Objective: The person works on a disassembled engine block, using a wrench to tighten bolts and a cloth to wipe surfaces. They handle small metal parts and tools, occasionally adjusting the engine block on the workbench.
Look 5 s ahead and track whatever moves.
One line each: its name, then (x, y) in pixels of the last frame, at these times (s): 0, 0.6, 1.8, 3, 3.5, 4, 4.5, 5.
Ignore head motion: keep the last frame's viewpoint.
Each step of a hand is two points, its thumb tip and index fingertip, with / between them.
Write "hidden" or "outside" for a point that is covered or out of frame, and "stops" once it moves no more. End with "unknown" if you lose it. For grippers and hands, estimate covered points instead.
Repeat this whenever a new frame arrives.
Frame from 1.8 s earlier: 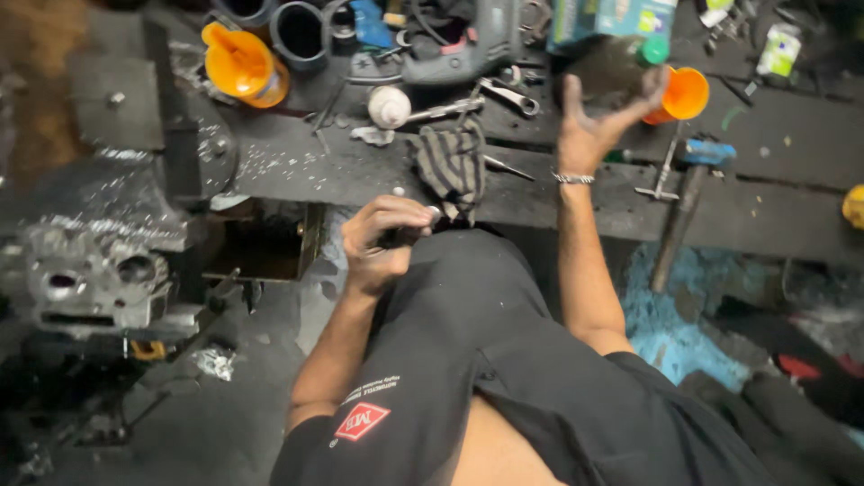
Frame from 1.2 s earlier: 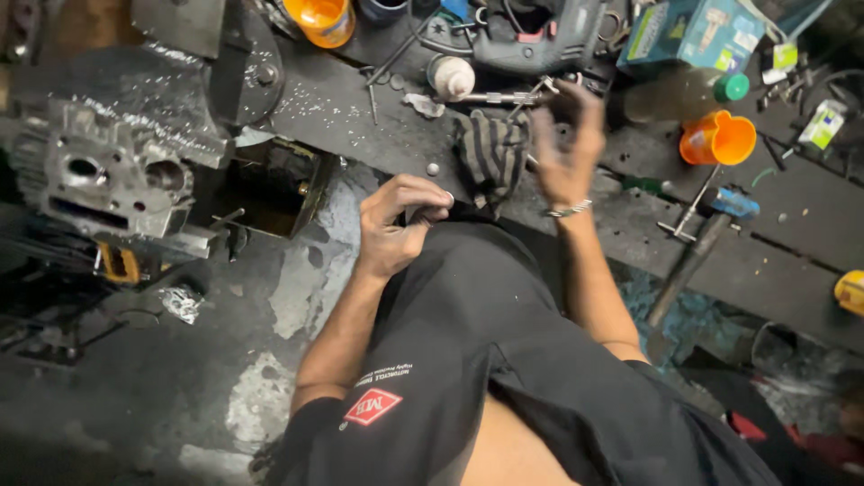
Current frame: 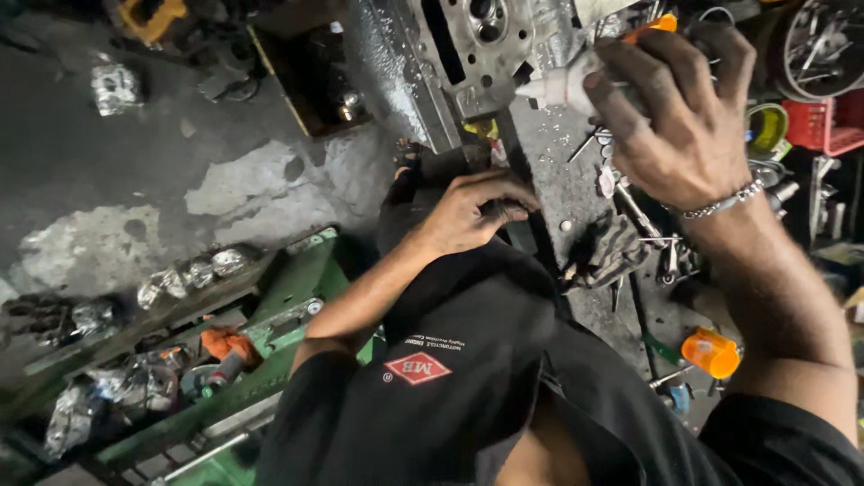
small white squeeze bottle: (578, 84) (599, 127) (585, 178) stops
left hand: (521, 216)/(533, 205) (524, 225)/(539, 215) (529, 247)/(536, 238) (489, 232)/(492, 220) stops
right hand: (614, 99)/(595, 81) (637, 127)/(647, 121) (489, 114)/(489, 74) (503, 106)/(493, 68) (508, 109)/(485, 55) (517, 119)/(504, 81) (520, 111)/(501, 72) (524, 112)/(507, 71)

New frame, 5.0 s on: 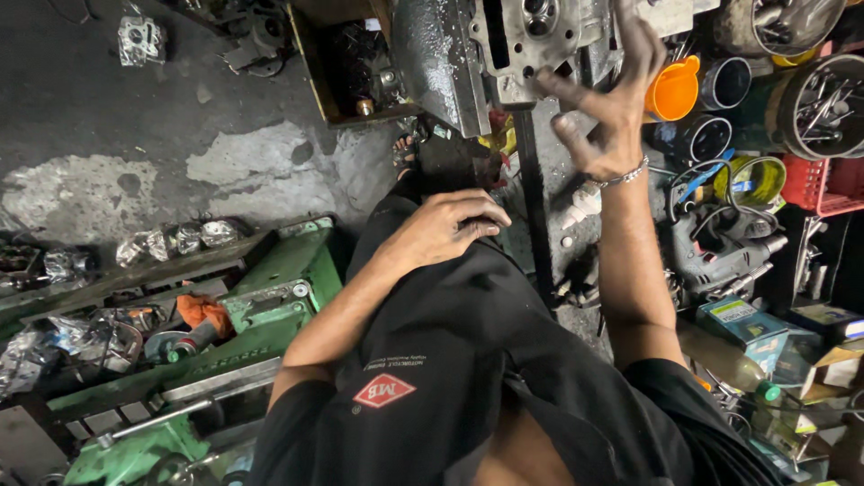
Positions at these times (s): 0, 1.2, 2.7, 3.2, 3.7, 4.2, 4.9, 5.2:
right hand: (555, 124)/(547, 84) (572, 123)/(547, 83) (553, 137)/(553, 93) (608, 129)/(583, 86) (556, 124)/(562, 60) (567, 131)/(568, 85) (563, 139)/(563, 78) (551, 122)/(557, 61)

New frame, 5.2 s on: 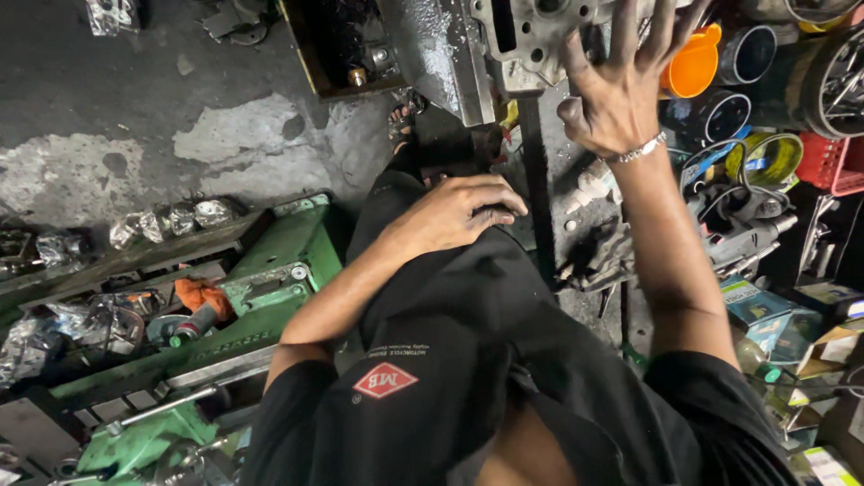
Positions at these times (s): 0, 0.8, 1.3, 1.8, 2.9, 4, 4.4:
metal engine valve: hidden hidden hidden (572, 230) (554, 193) (499, 209) (507, 188)
left hand: (512, 221)/(521, 209) (507, 219)/(514, 209) (488, 186)/(485, 188) (556, 230)/(574, 230) (529, 197)/(521, 198) (491, 213)/(490, 207) (502, 197)/(494, 187)
right hand: (556, 99)/(563, 31) (574, 139)/(570, 86) (682, 183)/(620, 120) (623, 246)/(563, 180) (585, 246)/(608, 236) (554, 127)/(566, 60) (693, 181)/(606, 136)

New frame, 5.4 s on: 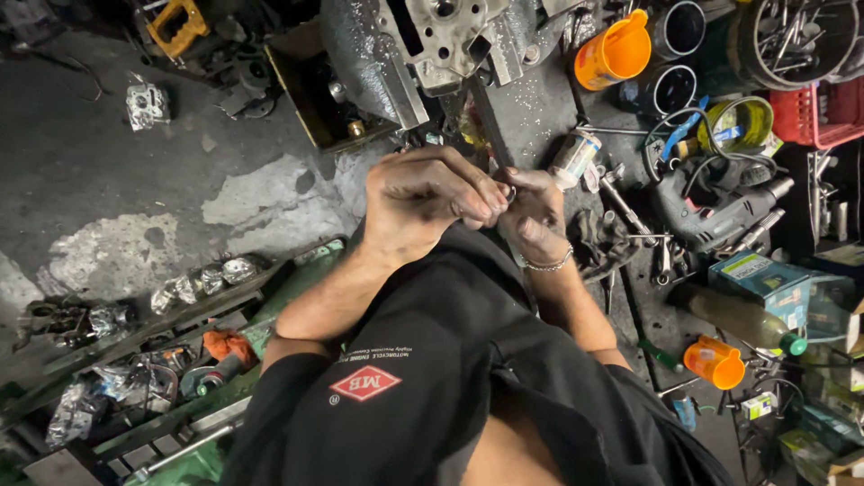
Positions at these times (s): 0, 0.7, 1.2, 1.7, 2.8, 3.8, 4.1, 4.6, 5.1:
left hand: (487, 205)/(477, 205) (492, 197)/(472, 190) (500, 204)/(471, 188) (502, 210)/(481, 195) (517, 209)/(480, 187) (519, 209)/(502, 189) (517, 214)/(496, 187) (511, 198)/(505, 183) (509, 193)/(510, 183)
right hand: (530, 230)/(517, 177) (518, 225)/(521, 169) (516, 233)/(530, 160) (512, 197)/(526, 161) (515, 226)/(539, 193) (512, 215)/(534, 177) stops

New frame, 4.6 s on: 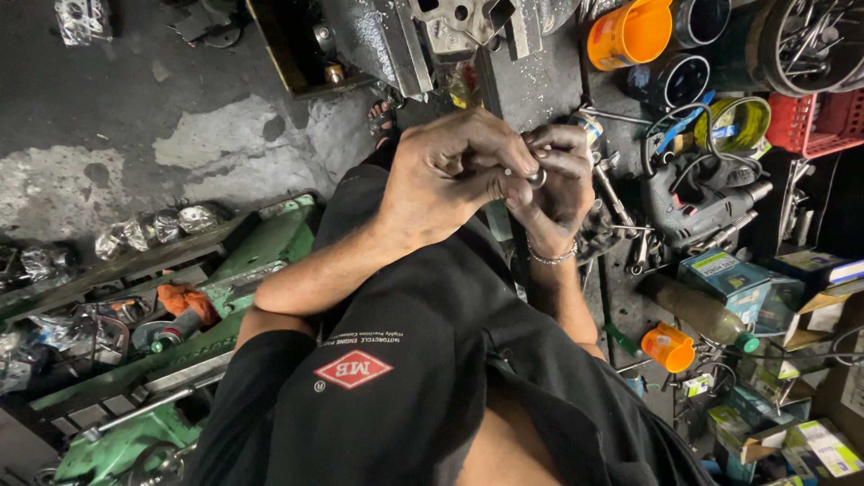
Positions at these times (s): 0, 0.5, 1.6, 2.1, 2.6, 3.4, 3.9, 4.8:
metal engine valve: (529, 175) (529, 179) (527, 174) (522, 178) (516, 170) (522, 178) (518, 178) (512, 181)
left hand: (523, 182)/(519, 165) (521, 176)/(525, 166) (521, 180)/(513, 166) (514, 172)/(521, 166) (507, 168)/(505, 173) (497, 173)/(492, 190) (488, 174)/(488, 193) (517, 198)/(496, 177)
right hand: (510, 195)/(539, 153) (509, 201)/(544, 156) (516, 190)/(542, 159) (514, 204)/(545, 158) (518, 186)/(526, 157) (500, 195)/(551, 121) (517, 163)/(552, 118) (507, 200)/(537, 161)

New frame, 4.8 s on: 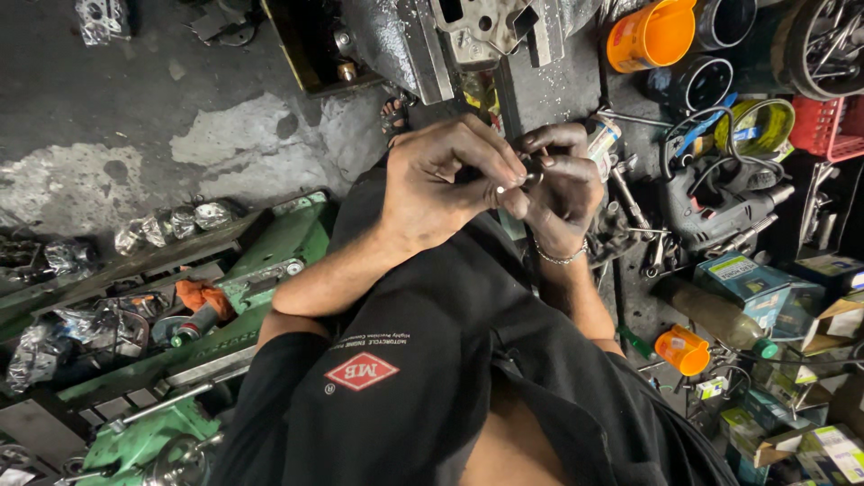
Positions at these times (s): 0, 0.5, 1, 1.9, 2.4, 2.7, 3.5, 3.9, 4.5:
metal engine valve: (520, 182) (523, 178) (528, 179) (526, 172) (530, 174) (531, 174) (535, 180) (529, 172) (472, 179)
left hand: (524, 200)/(503, 179) (529, 203)/(500, 174) (526, 192)/(508, 171) (530, 197)/(504, 165) (529, 195)/(512, 166) (528, 188)/(516, 166) (524, 173)/(523, 171) (518, 164)/(513, 169) (456, 235)/(466, 233)
right hand: (514, 200)/(545, 162) (521, 193)/(543, 153) (512, 194)/(536, 155) (521, 179)/(541, 153) (518, 183)/(546, 150) (515, 183)/(543, 149) (516, 180)/(536, 158) (500, 184)/(507, 161) (475, 196)/(475, 168)

